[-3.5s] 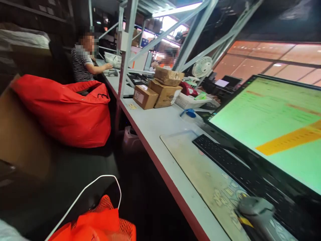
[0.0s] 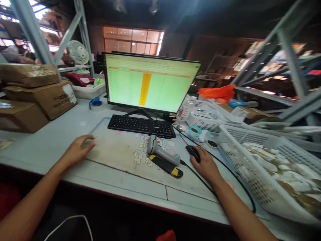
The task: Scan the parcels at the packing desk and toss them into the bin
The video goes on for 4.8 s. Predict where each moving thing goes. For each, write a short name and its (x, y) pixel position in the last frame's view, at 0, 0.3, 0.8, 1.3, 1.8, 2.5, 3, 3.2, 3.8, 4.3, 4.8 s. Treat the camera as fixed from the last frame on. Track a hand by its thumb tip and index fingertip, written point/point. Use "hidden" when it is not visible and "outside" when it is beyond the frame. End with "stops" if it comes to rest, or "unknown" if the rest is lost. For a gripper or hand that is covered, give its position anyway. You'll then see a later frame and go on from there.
left hand: (95, 142)/(94, 139) (116, 129)/(113, 122) stops

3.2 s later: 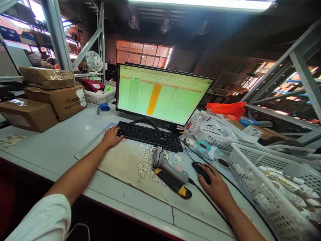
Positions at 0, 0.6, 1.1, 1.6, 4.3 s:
right hand: (199, 173)/(198, 164) (199, 173)/(198, 164) (199, 173)/(198, 164) (200, 174)/(200, 165) (87, 135)/(101, 131)

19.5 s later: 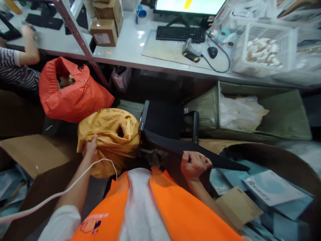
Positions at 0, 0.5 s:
yellow sack: (108, 139) (101, 135)
black office chair: (169, 131) (159, 129)
left hand: (98, 134)/(98, 134) (84, 121)/(84, 120)

